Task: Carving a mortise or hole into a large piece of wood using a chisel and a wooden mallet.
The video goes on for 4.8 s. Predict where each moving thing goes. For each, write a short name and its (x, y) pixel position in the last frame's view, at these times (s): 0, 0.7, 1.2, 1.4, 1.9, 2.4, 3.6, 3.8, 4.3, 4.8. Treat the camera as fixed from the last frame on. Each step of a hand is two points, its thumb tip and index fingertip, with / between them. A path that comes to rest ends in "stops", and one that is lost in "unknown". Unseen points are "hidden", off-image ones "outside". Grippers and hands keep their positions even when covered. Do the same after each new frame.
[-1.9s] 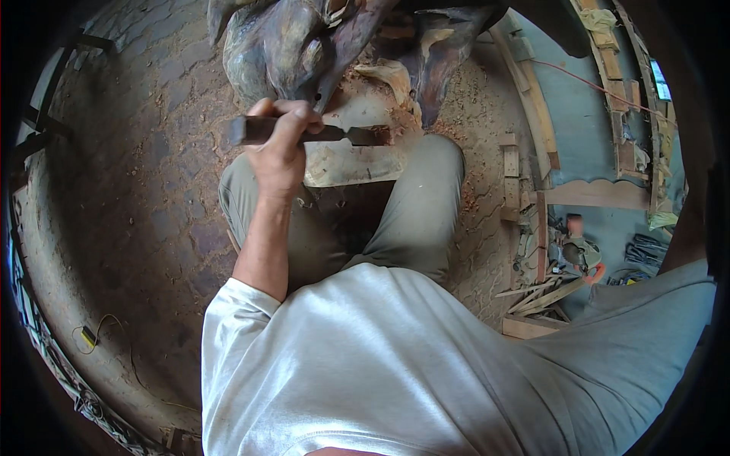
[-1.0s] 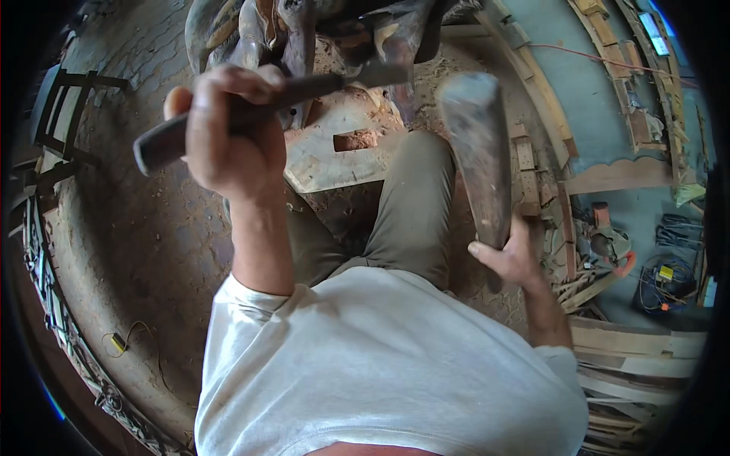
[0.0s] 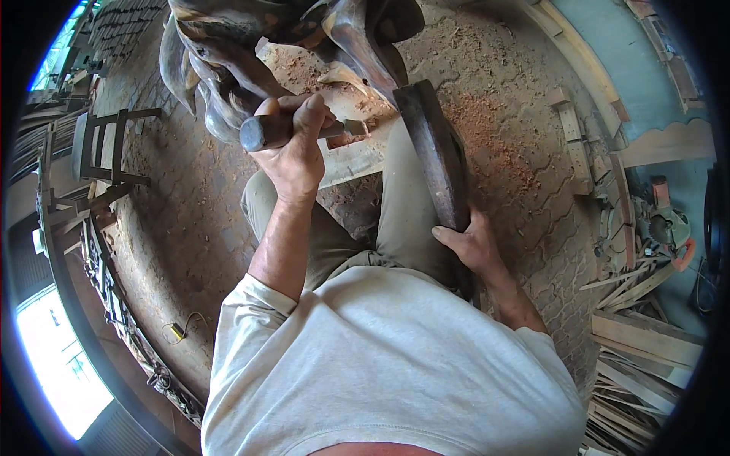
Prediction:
dark-handled chisel: (299, 129) (322, 140) (362, 52) (322, 59) (346, 65) (296, 54) (287, 89) (310, 82) (354, 56) (358, 78)
long wooden club mallet: (440, 169) (443, 165) (633, 130) (487, 76) (432, 66) (425, 91) (460, 186) (461, 185) (571, 93) (615, 143)
left hand: (316, 100)/(317, 106) (360, 109)/(353, 117) (383, 46)/(373, 61) (367, 40)/(369, 53) (380, 51)/(369, 53) (328, 51)/(325, 62) (336, 89)/(332, 86) (360, 96)/(353, 90) (382, 80)/(373, 78) (380, 109)/(375, 100)
right hand: (439, 228)/(446, 207) (445, 224)/(451, 201) (581, 129)/(574, 71) (521, 133)/(523, 54) (484, 107)/(486, 55) (468, 147)/(470, 101) (451, 225)/(463, 211) (452, 225)/(464, 210) (526, 165)/(535, 137) (588, 161)/(590, 70)

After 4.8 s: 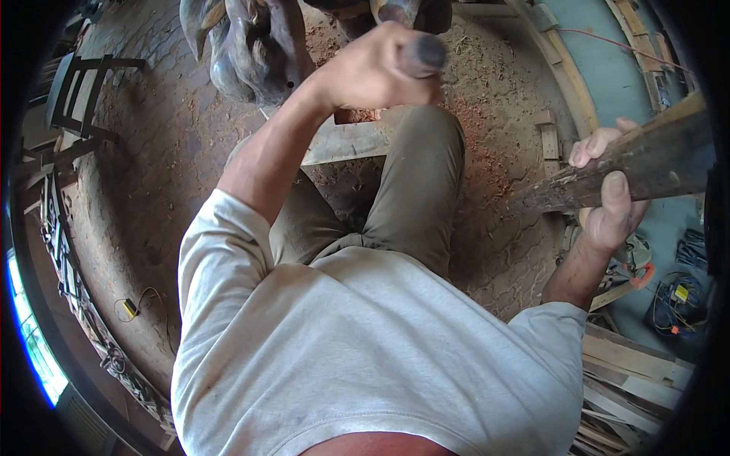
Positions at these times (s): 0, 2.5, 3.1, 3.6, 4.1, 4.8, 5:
dark-handled chisel: (420, 59) (293, 119) (293, 125) (277, 80) (332, 78) (369, 62) (428, 57)
long wooden club mallet: (627, 169) (261, 87) (446, 85) (472, 167) (452, 167) (475, 160) (588, 174)
left hand: (435, 94)/(429, 84) (271, 99)/(275, 94) (243, 116)/(254, 117) (313, 52)/(314, 57) (349, 62)/(350, 44) (408, 71)/(408, 70) (448, 80)/(435, 73)
right hand: (612, 176)/(616, 114) (302, 56)/(303, 27) (471, 190)/(475, 135) (455, 216)/(459, 214) (448, 222)/(453, 199) (464, 215)/(468, 197) (553, 187)/(559, 155)

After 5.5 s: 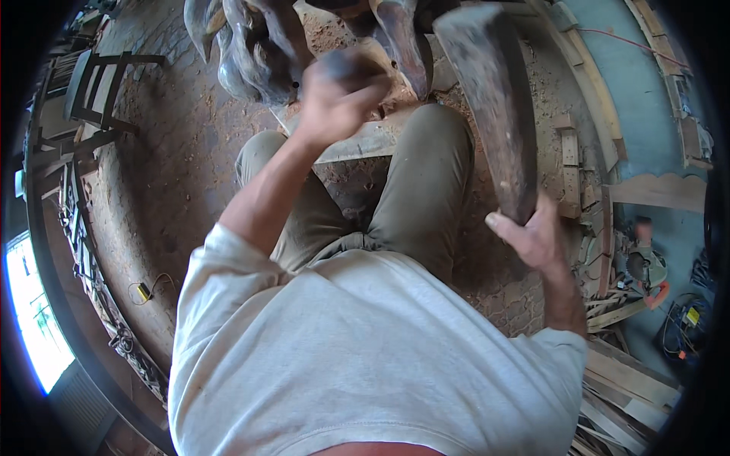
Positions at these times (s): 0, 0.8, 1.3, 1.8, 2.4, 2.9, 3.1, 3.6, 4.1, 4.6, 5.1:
dark-handled chisel: (354, 75) (374, 38) (288, 83) (223, 146) (278, 235) (268, 257) (259, 268) (145, 295) (188, 149) (239, 136) (242, 121)
long wooden club mallet: (505, 131) (558, 124) (496, 161) (480, 196) hidden hidden hidden hidden hidden hidden hidden
left hand: (381, 83)/(381, 82) (418, 57)/(409, 56) (308, 71)/(311, 75) (252, 151)/(245, 154) (290, 238)/(280, 241) (280, 263)/(268, 265) (274, 272)/(265, 273) (153, 305)/(143, 265) (184, 122)/(179, 113) (261, 115)/(248, 110) (276, 113)/(281, 100)
right hand: (496, 215)/(506, 193) (510, 204)/(524, 173) (482, 197)/(489, 180) (465, 222)/(473, 221) (382, 134)/(365, 102) (369, 138)/(375, 120) (332, 99)/(347, 105) (375, 116)/(382, 113) (366, 112)/(380, 101) (375, 105)/(374, 102) (486, 103)/(481, 89)

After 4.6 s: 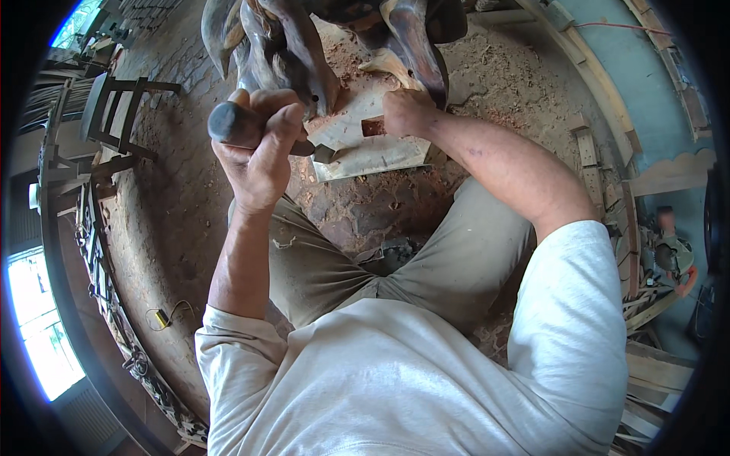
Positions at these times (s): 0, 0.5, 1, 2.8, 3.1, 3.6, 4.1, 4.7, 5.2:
dark-handled chisel: (265, 135) (268, 118) (389, 40) (468, 115) (450, 103) (446, 85) (357, 44) (351, 63) (171, 181)
long wooden club mallet: hidden hidden (500, 170) (609, 199) (552, 191) (511, 268) hidden hidden hidden
left hand: (288, 112)/(273, 109) (304, 109)/(308, 97) (437, 55)/(425, 57) (491, 130)/(484, 129) (474, 120)/(465, 117) (471, 98)/(458, 95) (409, 63)/(384, 62) (408, 89)/(408, 89) (189, 164)/(182, 171)
right hand: (397, 119)/(396, 117) (506, 104)/(499, 92) (501, 265)/(497, 262) (579, 212)/(583, 192) (539, 234)/(541, 230) (501, 273)/(510, 270) (516, 230)/(518, 222) (504, 249)/(506, 244) (441, 134)/(435, 109)

